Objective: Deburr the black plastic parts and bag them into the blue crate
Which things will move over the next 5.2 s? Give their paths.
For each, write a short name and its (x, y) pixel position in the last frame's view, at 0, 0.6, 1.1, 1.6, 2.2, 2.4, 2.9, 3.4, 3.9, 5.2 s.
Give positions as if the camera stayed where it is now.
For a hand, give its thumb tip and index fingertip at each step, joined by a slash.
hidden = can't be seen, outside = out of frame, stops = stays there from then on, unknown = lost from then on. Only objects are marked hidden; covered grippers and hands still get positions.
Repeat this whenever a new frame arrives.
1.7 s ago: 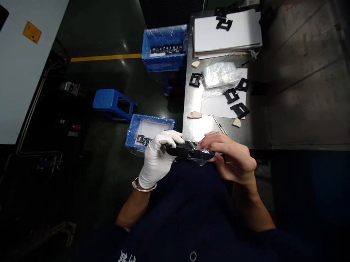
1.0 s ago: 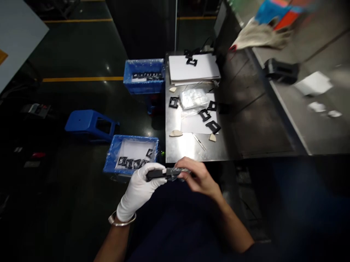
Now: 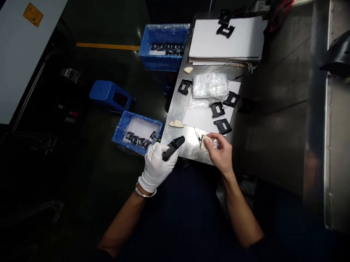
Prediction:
black plastic part: (173, 148) (170, 149) (164, 142) (160, 139) (152, 136) (153, 136) (147, 136) (151, 142) (150, 144) (207, 82)
small clear plastic bag: (215, 144) (182, 157) (169, 157) (168, 147) (163, 148) (166, 151) (173, 158) (165, 156) (155, 160) hidden
small beige felt wedge: (205, 142) hidden hidden hidden (159, 140) (159, 139) (174, 128) (161, 145) (163, 138) hidden
left hand: (176, 150)/(169, 154) (172, 151)/(165, 159) (165, 144)/(159, 153) (160, 140)/(156, 149) (157, 138)/(148, 146) (157, 138)/(149, 146) (153, 137)/(138, 148) (152, 143)/(143, 154) (151, 144)/(143, 154) (214, 70)/(209, 76)
right hand: (206, 141)/(207, 139) (172, 151)/(171, 152) (164, 144)/(164, 148) (159, 139)/(163, 144) (154, 136)/(154, 135) (153, 136)/(153, 135) (173, 125)/(170, 134) (154, 147)/(156, 147) (152, 144)/(155, 146) unknown

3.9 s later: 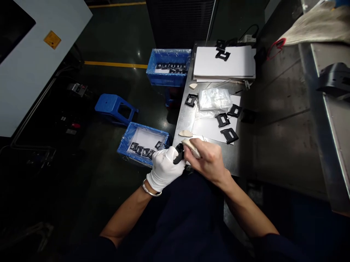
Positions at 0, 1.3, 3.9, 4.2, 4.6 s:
black plastic part: (179, 154) (228, 100) hidden hidden (207, 121)
small clear plastic bag: (189, 168) hidden hidden hidden outside
small beige felt wedge: (191, 147) outside outside outside outside
left hand: (180, 153)/(174, 163) (234, 91)/(229, 96) unknown
right hand: (185, 153)/(186, 155) outside outside outside unknown

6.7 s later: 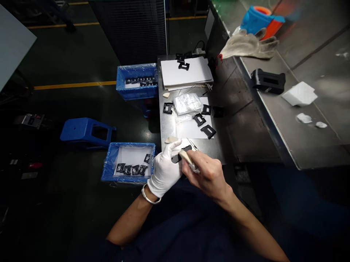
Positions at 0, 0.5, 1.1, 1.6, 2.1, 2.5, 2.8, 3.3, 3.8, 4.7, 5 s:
black plastic part: (181, 154) (177, 155) (178, 150) (180, 148) (179, 147) (180, 147) (181, 147) (179, 146) (181, 147) (176, 143) (177, 143)
small clear plastic bag: (195, 169) (192, 162) (191, 161) (207, 166) (193, 165) (200, 174) (190, 170) (193, 163) (194, 167) (192, 160) (205, 161)
small beige felt wedge: (186, 158) (185, 153) (185, 151) (199, 154) (186, 155) (193, 162) (184, 159) (186, 153) (187, 157) (184, 149) (208, 144)
left hand: (185, 155)/(180, 140) (183, 153)/(177, 142) (184, 149)/(177, 138) (185, 150)/(172, 140) (181, 151)/(170, 152) unknown
right hand: (185, 158)/(183, 155) (182, 156)/(181, 154) (182, 152)/(181, 151) (194, 156)/(193, 152) (184, 153)/(183, 151) (186, 162)/(186, 159) (183, 158)/(181, 155) (183, 154)/(182, 151) (184, 157)/(183, 153) (180, 153)/(179, 152) (200, 145)/(199, 143)

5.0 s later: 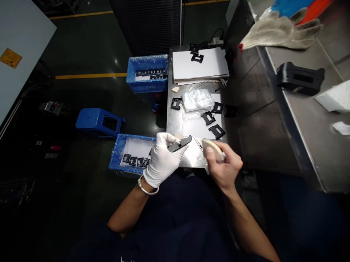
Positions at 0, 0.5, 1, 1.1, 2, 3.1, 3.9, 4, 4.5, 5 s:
black plastic part: (180, 144) (166, 150) (169, 151) (165, 152) (174, 134) (176, 133) (174, 130) (176, 131) (175, 132) (173, 131)
small clear plastic bag: (208, 167) (191, 151) (179, 156) (176, 160) hidden hidden hidden hidden hidden hidden
small beige felt wedge: (213, 148) (188, 149) (187, 143) (187, 143) hidden hidden hidden hidden hidden hidden
left hand: (185, 147)/(173, 141) (169, 151)/(164, 144) (167, 158)/(164, 149) (168, 152)/(167, 150) (178, 132)/(178, 135) stops
right hand: (205, 149)/(204, 147) (185, 151)/(188, 144) (174, 148)/(173, 149) (172, 149)/(170, 152) (180, 138)/(179, 134) stops

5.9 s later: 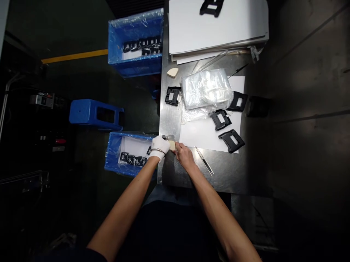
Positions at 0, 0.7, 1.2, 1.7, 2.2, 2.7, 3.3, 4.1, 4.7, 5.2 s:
black plastic part: (165, 138) (168, 138) (174, 142) (165, 137) (170, 139) (165, 140) (149, 167) (172, 140) (172, 143) (173, 130)
left hand: (173, 142)/(172, 144) (173, 142)/(172, 143) (174, 142)/(172, 143) (172, 142)/(172, 143) (172, 142)/(171, 143) (166, 142)/(166, 141) (135, 166)/(144, 176) (175, 143)/(175, 144) (175, 141)/(175, 143) (177, 138)/(176, 139)

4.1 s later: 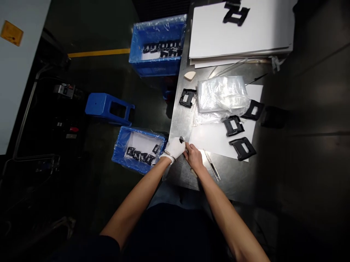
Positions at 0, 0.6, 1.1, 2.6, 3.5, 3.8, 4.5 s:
black plastic part: (182, 140) (181, 143) (184, 130) (179, 135) (179, 134) (181, 136) (167, 136)
long beige felt wedge: (186, 146) (185, 145) (185, 145) (185, 141) (184, 141) (185, 141) (178, 141)
left hand: (184, 143)/(184, 145) (185, 141)/(184, 143) (187, 139)/(185, 139) (184, 137)/(182, 139) (182, 137)/(181, 138) (185, 138)/(182, 139) (171, 140)/(171, 140)
right hand: (184, 150)/(184, 143) (186, 149)/(186, 141) (185, 149)/(186, 141) (184, 146)/(186, 138) (183, 145)/(186, 137) (184, 145)/(187, 137) (177, 148)/(184, 146)

